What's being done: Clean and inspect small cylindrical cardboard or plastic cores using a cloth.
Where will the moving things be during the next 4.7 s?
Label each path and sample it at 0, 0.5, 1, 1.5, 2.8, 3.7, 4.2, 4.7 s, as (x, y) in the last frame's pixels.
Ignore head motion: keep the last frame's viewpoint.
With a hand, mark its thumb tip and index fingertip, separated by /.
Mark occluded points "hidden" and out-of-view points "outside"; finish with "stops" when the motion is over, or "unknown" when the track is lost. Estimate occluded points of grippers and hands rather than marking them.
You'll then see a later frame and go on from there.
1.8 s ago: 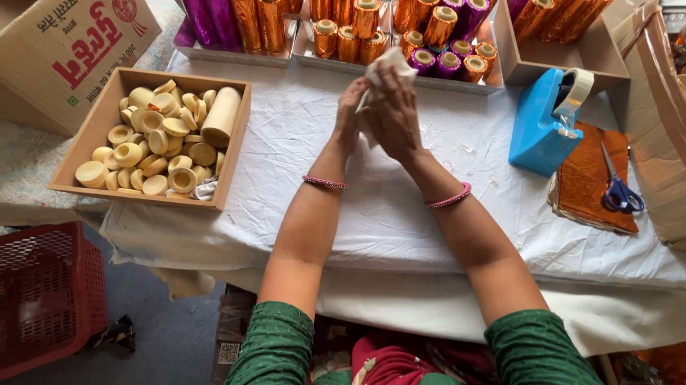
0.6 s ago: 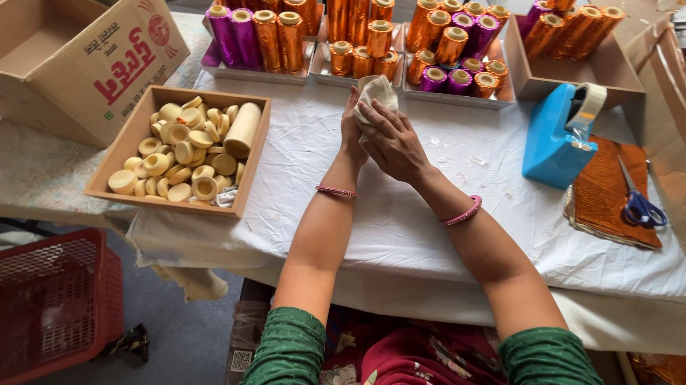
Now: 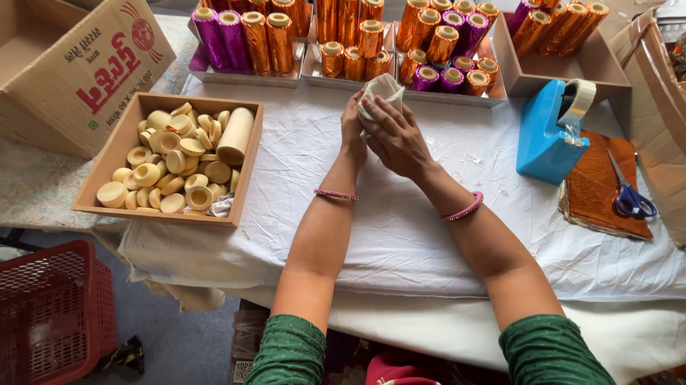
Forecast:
beige cylindrical core: (368, 118) (380, 131) (378, 128) (375, 120) (388, 134) (382, 123) (388, 133) (390, 138)
white wiping cloth: (383, 97) (395, 96) (405, 83) (395, 96) (399, 93) (398, 98) (399, 95) (398, 103)
left hand: (360, 99)/(369, 89) (370, 103)/(381, 94) (369, 98)/(383, 97) (365, 103)/(378, 96) (388, 104)/(399, 110) (372, 104)/(389, 104) (375, 98)/(394, 97) (384, 110)/(397, 107)
right hand: (366, 136)/(362, 111) (377, 125)/(378, 96) (369, 126)/(374, 91) (365, 138)/(368, 100) (401, 100)/(401, 80) (373, 137)/(380, 96) (390, 115)/(398, 85) (387, 126)/(390, 99)

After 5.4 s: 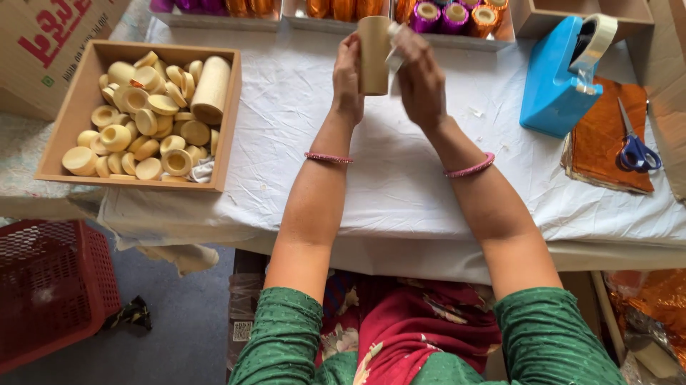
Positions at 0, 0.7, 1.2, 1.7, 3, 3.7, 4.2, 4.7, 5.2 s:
beige cylindrical core: (374, 57) (370, 69) hidden hidden (388, 57) (365, 50) (356, 50) (360, 49) (376, 54)
white wiping cloth: (396, 59) (385, 40) (383, 41) (385, 45) (400, 48) (383, 44) (381, 55) (382, 58) (394, 53)
left hand: (354, 39)/(366, 33) (358, 34)/(384, 36) (363, 35)/(387, 36) (360, 32)/(389, 38) (406, 80)/(388, 35) (371, 56)/(373, 31) (382, 58)/(372, 32) (376, 60)/(373, 31) (382, 62)/(380, 31)
right hand: (395, 63)/(394, 39) (373, 81)/(371, 45) (368, 80)/(373, 41) (371, 74)/(374, 35) (410, 43)/(404, 28) (381, 61)/(380, 44) (377, 65)/(379, 50) (385, 63)/(388, 45) (390, 57)/(392, 47)

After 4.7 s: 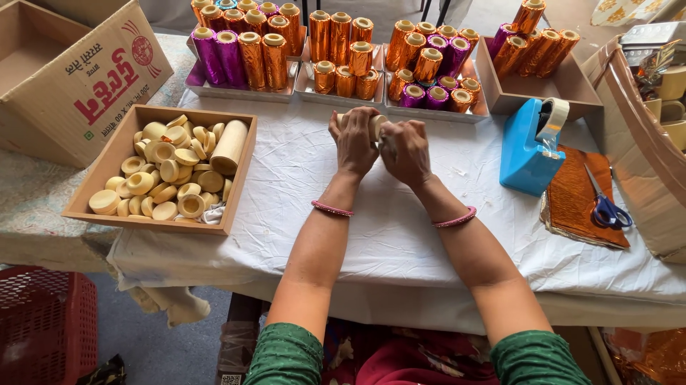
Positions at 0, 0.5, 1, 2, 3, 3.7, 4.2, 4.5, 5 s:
beige cylindrical core: (364, 125) (378, 129) (371, 120) (377, 125) hidden (378, 124) (376, 137) (360, 117) (359, 119)
white wiping cloth: (383, 133) (393, 129) (388, 120) (391, 113) (385, 95) (372, 138) (384, 127) (363, 136) (363, 130)
left hand: (378, 133)/(375, 112) (383, 135)/(381, 112) (374, 121)/(366, 100) (362, 112)/(377, 111) (381, 136)/(377, 115) (362, 110)/(380, 115) (369, 111)/(389, 114) (340, 112)/(359, 107) (343, 108)/(360, 107)
right hand: (385, 136)/(387, 123) (389, 131)/(391, 125) (384, 136)/(384, 126) (388, 134)/(387, 110) (373, 141)/(375, 114) (362, 160)/(368, 154) (385, 139)/(391, 115) (363, 160)/(359, 151) (369, 152)/(361, 142)

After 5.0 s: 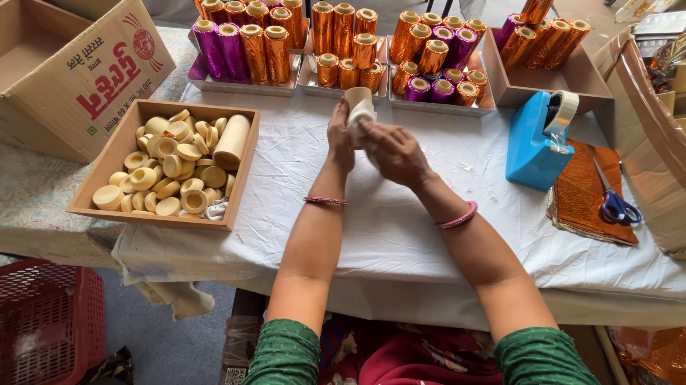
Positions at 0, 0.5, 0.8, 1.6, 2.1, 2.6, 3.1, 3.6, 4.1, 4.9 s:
beige cylindrical core: (359, 111) (362, 111) (376, 129) (379, 125) (374, 119) (369, 113) (358, 106) (362, 109) (355, 111) (361, 112)
white wiping cloth: (362, 122) (360, 133) (384, 116) (392, 106) (385, 105) (370, 115) (360, 122) (366, 121) (367, 146) (375, 121)
left hand: (342, 100)/(360, 99) (341, 101)/(365, 99) (366, 104)/(384, 104) (365, 105)/(377, 102) (358, 103)/(372, 98) (352, 102)/(364, 98) (340, 99)/(357, 96) (344, 101)/(368, 100) (337, 100)/(355, 93) (361, 102)/(348, 102)
right hand: (369, 145)/(361, 134) (362, 152)/(361, 143) (387, 129)/(385, 115) (390, 122)/(392, 111) (385, 126)/(383, 115) (372, 137)/(370, 125) (364, 145)/(360, 131) (370, 139)/(365, 126) (372, 137)/(374, 111) (380, 131)/(379, 110)

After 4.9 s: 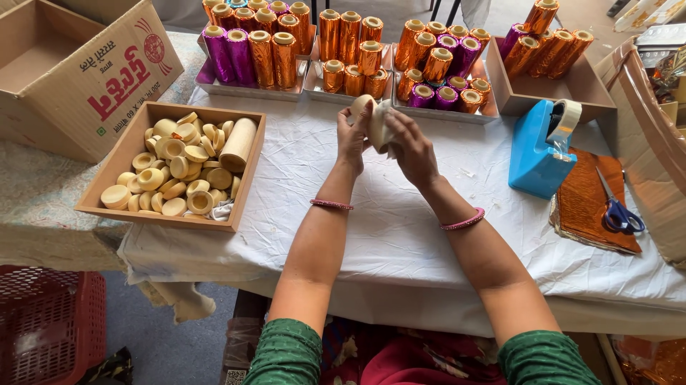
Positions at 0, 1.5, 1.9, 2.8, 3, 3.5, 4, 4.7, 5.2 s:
white wiping cloth: (382, 126) (395, 141) (387, 145) (385, 113) (379, 116) (376, 123) stops
left hand: (368, 108)/(354, 107) (380, 119)/(361, 97) (361, 105)/(352, 94) (377, 125)/(372, 101) (375, 121)/(373, 102) (371, 120)/(368, 100) (371, 128)/(370, 102) (373, 119)/(373, 103) (374, 126)/(372, 104)
right hand: (386, 136)/(385, 116) (405, 124)/(396, 123) (384, 140)/(379, 134) (388, 132)/(382, 116) (383, 135)/(379, 120) (381, 139)/(376, 129) stops

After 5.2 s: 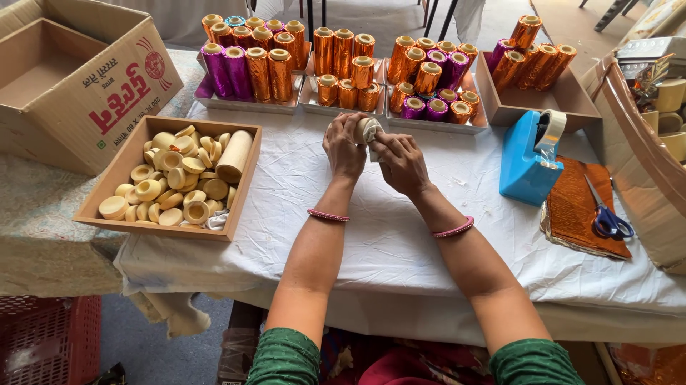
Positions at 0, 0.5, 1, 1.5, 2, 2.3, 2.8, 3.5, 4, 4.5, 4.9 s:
beige cylindrical core: (360, 130) (360, 132) (354, 134) (358, 133) (367, 143) (370, 146) (358, 145) (377, 146) (380, 146) (374, 145) (382, 137)
white wiping cloth: (372, 133) (372, 130) (366, 132) (373, 130) (383, 141) (388, 146) (385, 144) (406, 148) (405, 146) (386, 142) (392, 127)
left hand: (368, 137)/(365, 115) (368, 137)/(364, 117) (361, 140)/(356, 114) (366, 141)/(361, 117) (376, 153)/(373, 128) (376, 156)/(379, 131) (362, 151)/(371, 132) (380, 154)/(391, 136) (380, 153)/(390, 133) (394, 144)/(385, 128) (398, 148)/(387, 124)
right hand: (379, 151)/(371, 136) (381, 148)/(371, 135) (375, 146)/(367, 135) (379, 146)/(373, 131) (387, 159)/(383, 148) (392, 161)/(391, 151) (388, 156)/(386, 148) (408, 158)/(406, 150) (407, 158)/(406, 146) (392, 153)/(386, 135) (404, 141)/(394, 130)

